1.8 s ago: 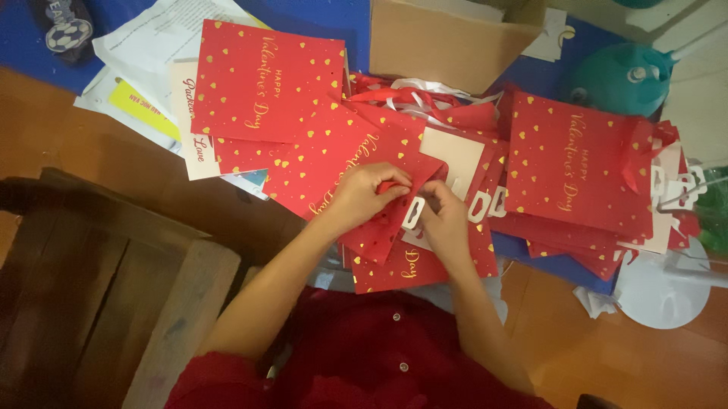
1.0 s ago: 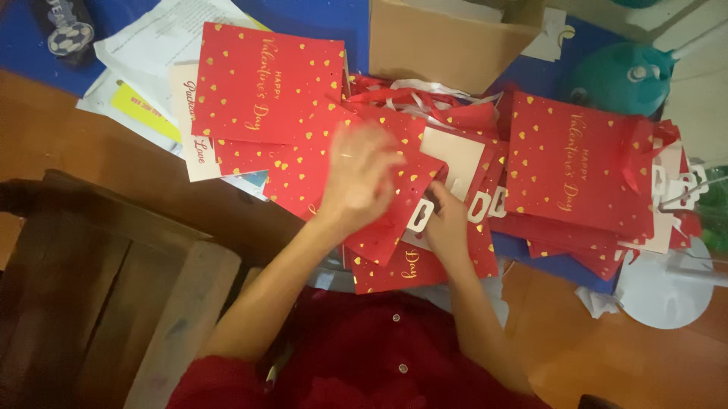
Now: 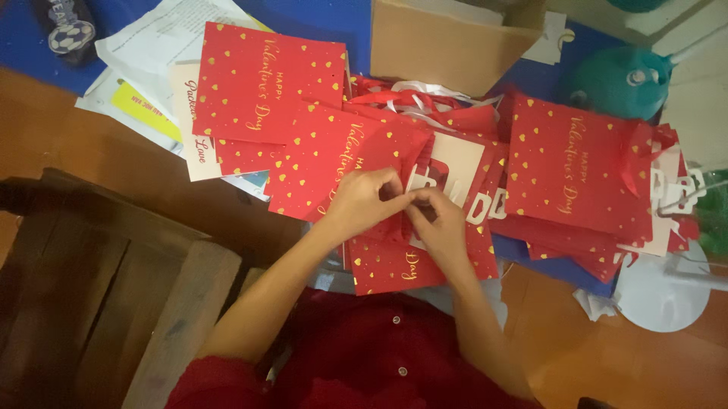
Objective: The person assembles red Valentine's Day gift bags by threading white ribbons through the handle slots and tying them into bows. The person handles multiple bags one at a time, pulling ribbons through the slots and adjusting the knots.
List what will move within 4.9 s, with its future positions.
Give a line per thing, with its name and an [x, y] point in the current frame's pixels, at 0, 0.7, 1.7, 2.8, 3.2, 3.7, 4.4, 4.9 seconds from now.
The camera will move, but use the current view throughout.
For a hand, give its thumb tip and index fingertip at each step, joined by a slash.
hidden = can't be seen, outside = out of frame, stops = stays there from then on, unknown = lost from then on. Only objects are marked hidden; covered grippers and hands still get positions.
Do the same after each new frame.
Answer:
red satin ribbon handle: [389, 153] [390, 153] [443, 202] [461, 209] [457, 209] [461, 202] [452, 201] [458, 198]
left hand: [411, 196]/[394, 195] [406, 193]/[390, 195] [400, 199]/[387, 199] [399, 200]/[384, 200] [399, 200]/[385, 198] [402, 202]/[390, 195] [400, 207]/[387, 201] [400, 211]/[399, 203]
right hand: [408, 205]/[410, 196] [409, 204]/[410, 196] [405, 206]/[409, 193] [404, 208]/[408, 195] [415, 201]/[421, 191] [422, 199]/[427, 189] [406, 213]/[409, 205] [412, 210]/[418, 199]

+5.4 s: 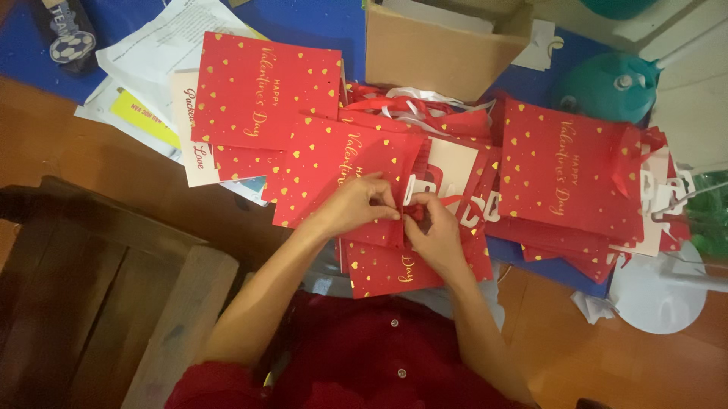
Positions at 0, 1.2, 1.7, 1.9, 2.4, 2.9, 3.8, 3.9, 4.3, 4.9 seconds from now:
red Valentine's gift bag with gold hearts: [347, 181] [350, 181] [350, 181] [350, 186] [350, 186] [341, 186] [338, 178] [343, 161] [291, 111] [273, 110]
red Valentine's gift bag with gold hearts: hidden hidden hidden hidden hidden hidden hidden hidden [271, 209] [336, 170]
red satin ribbon handle: [452, 201] [455, 199] [453, 200] [448, 203] [447, 205] [431, 159] [453, 104] stops
left hand: [396, 215]/[386, 211] [395, 209]/[394, 204] [394, 211]/[389, 209] [390, 222]/[385, 222] [404, 227]/[387, 213] [386, 205]/[381, 185] [378, 216]/[367, 202] [384, 219]/[362, 207] [382, 226]/[366, 215] [392, 222]/[370, 184]
right hand: [406, 217]/[410, 204] [411, 210]/[417, 208] [409, 211]/[416, 205] [406, 219]/[411, 208] [406, 227]/[414, 223] [442, 135]/[447, 136] [393, 190]/[406, 145] [397, 181]/[410, 136] [347, 125]/[370, 84] [397, 148]/[399, 123]

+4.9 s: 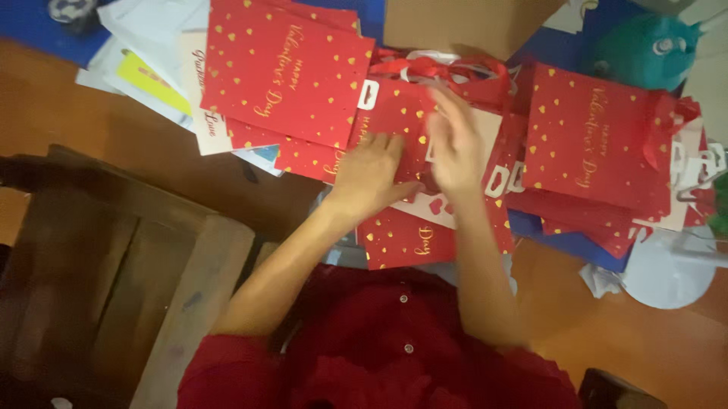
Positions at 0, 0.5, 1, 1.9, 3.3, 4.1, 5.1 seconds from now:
red Valentine's gift bag with gold hearts: [358, 136] [365, 137] [410, 170] [403, 169] [398, 173] stops
red satin ribbon handle: hidden hidden [457, 184] [440, 206] [432, 208] [429, 190] [439, 191]
left hand: [417, 191]/[394, 152] [415, 189]/[408, 171] [463, 197]/[445, 180] [454, 179]/[451, 172] [448, 180]/[451, 174] [449, 155]/[444, 155] [442, 187]/[457, 172]
right hand: [428, 111]/[431, 83] [434, 165]/[441, 154] [475, 202]/[478, 199] [463, 182]/[463, 182] [469, 187]/[471, 172] [468, 191]/[467, 181] [468, 190]/[463, 184]

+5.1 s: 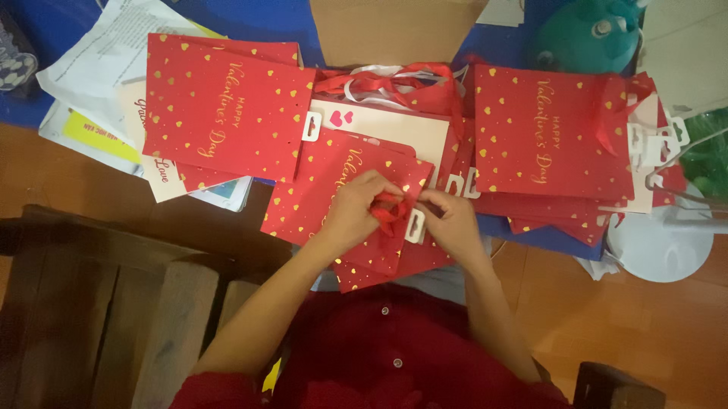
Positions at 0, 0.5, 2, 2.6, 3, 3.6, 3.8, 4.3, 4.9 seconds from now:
red satin ribbon handle: [388, 211] [389, 208] [385, 207] [349, 206] [300, 179] [300, 181] [300, 180] [320, 182] [405, 235]
left hand: [386, 208]/[398, 193] [397, 208]/[403, 189] [386, 206]/[390, 194] [322, 157]/[317, 131] [401, 253]/[384, 224] [389, 238]/[380, 225] stops
right hand: [417, 206]/[411, 201] [415, 210]/[415, 202] [413, 202]/[414, 196] [412, 207]/[414, 195] [412, 207]/[413, 195] [391, 242]/[398, 230] [400, 236]/[404, 229] stops

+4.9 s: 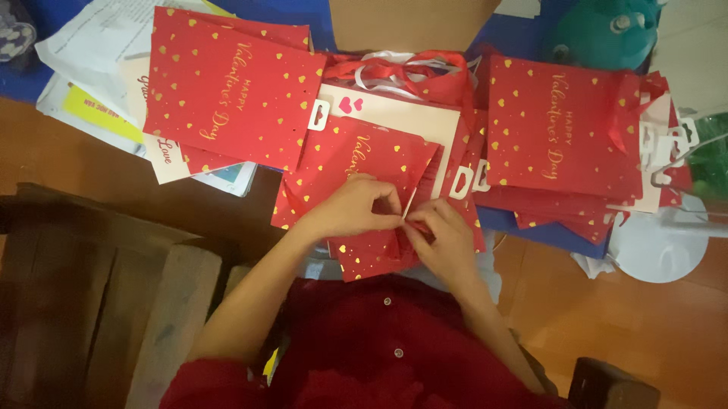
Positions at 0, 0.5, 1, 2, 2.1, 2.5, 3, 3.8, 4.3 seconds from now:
red satin ribbon handle: [416, 225] [419, 216] [430, 230] [466, 226] [464, 223] [419, 241] [466, 226] [414, 242] [420, 244]
right hand: [407, 227]/[414, 218] [404, 227]/[413, 215] [407, 228]/[414, 212] [423, 217]/[438, 201] [416, 223]/[431, 198] [401, 225]/[411, 216] [451, 205]/[466, 192] [407, 235]/[407, 220] [408, 229]/[409, 219]

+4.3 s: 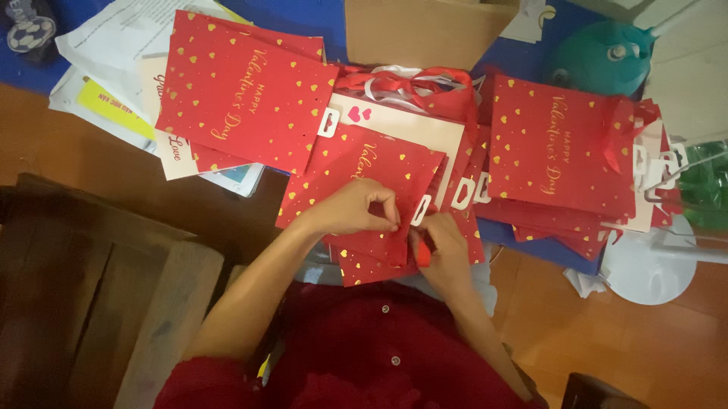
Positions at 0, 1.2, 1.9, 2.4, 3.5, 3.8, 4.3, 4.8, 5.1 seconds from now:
red Valentine's gift bag with gold hearts: [359, 194] [353, 199] [400, 157] [380, 212] [377, 196] [379, 195] [374, 195] stops
red satin ribbon handle: [422, 250] [408, 115] stops
red satin ribbon handle: hidden hidden hidden [432, 197] [413, 203] [406, 208] [396, 205] [391, 196] [397, 205]
left hand: [392, 230]/[387, 224] [391, 226]/[389, 215] [429, 336]/[423, 347] [440, 214]/[426, 209] [399, 207]/[397, 203] [405, 209]/[400, 193] [396, 200]/[394, 195] [391, 192]/[392, 186] [416, 204]/[413, 197]
right hand: [413, 234]/[415, 224] [456, 179]/[445, 140] [493, 202]/[507, 199] [451, 234]/[457, 208] [431, 209]/[431, 207] stops

